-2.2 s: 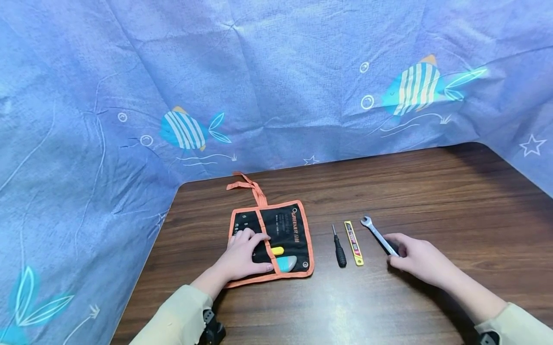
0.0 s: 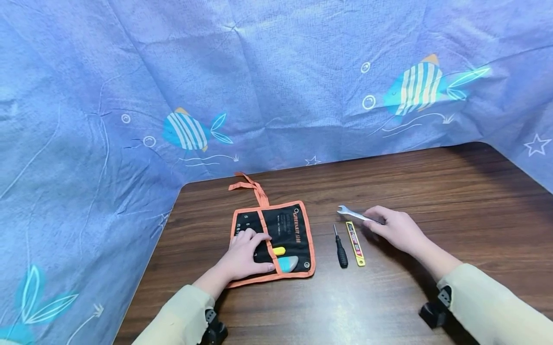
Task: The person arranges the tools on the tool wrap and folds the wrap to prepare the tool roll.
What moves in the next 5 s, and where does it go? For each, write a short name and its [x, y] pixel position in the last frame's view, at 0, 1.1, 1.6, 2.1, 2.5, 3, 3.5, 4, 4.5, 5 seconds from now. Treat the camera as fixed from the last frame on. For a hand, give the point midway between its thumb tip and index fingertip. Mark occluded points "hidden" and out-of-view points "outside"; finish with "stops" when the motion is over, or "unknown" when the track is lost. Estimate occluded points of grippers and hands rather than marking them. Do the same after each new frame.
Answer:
silver open-end wrench: [360, 217] [307, 227] [295, 234] [283, 239] [278, 240] [286, 239] [288, 238] [283, 239] [278, 240] [275, 240]
right hand: [366, 221] [310, 230] [298, 237] [286, 242] [280, 242] [298, 240] [309, 238] [299, 239] [290, 241] [282, 241]

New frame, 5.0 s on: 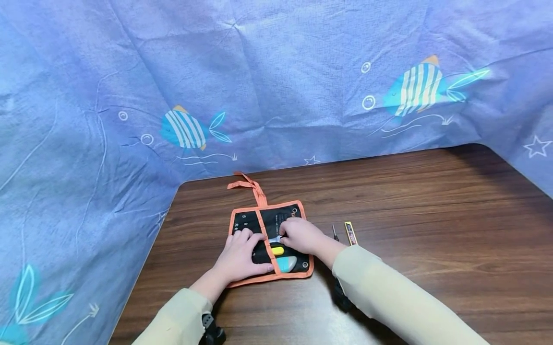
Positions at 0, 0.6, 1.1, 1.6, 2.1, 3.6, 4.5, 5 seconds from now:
slim yellow labeled blade case: [352, 235] [352, 235] [352, 235] [352, 235] [352, 235] [357, 242] [358, 230] [342, 219]
right hand: [280, 241] [281, 241] [281, 241] [311, 231] [347, 237] [360, 251] [366, 239] [349, 227]

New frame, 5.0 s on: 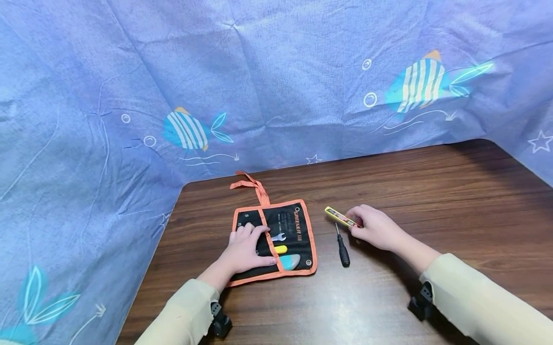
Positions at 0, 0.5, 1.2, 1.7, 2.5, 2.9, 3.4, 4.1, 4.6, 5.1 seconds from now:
slim yellow labeled blade case: [343, 218] [308, 218] [289, 226] [284, 227] [283, 228] [285, 228] [285, 227] [281, 229] [280, 227] [276, 228]
right hand: [351, 226] [316, 222] [297, 230] [290, 231] [288, 230] [290, 230] [299, 230] [291, 231] [296, 230] [286, 231]

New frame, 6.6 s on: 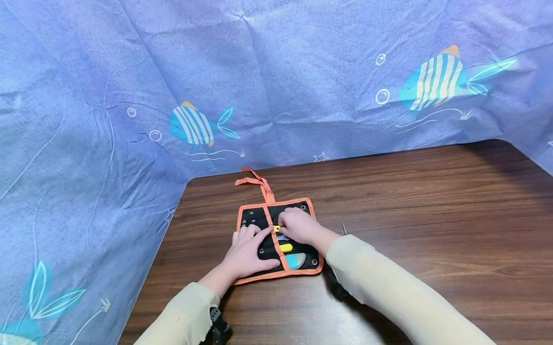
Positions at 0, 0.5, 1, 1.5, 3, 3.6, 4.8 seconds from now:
black-handled screwdriver: [344, 229] [344, 229] [344, 229] [344, 229] [350, 249] [342, 247] [345, 223]
right hand: [280, 231] [279, 231] [285, 230] [307, 231] [351, 246] [354, 248] [356, 230]

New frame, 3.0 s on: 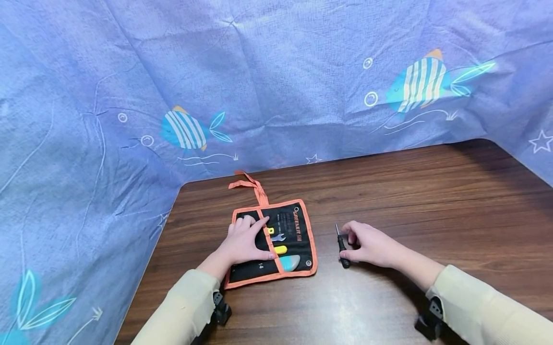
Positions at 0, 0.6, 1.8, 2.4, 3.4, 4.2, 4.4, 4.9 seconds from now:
black-handled screwdriver: [342, 248] [335, 247] [337, 224] [308, 216] [281, 220] [274, 221] stops
right hand: [343, 246] [346, 247] [348, 229] [314, 218] [283, 221] [276, 224] [276, 223] [281, 222]

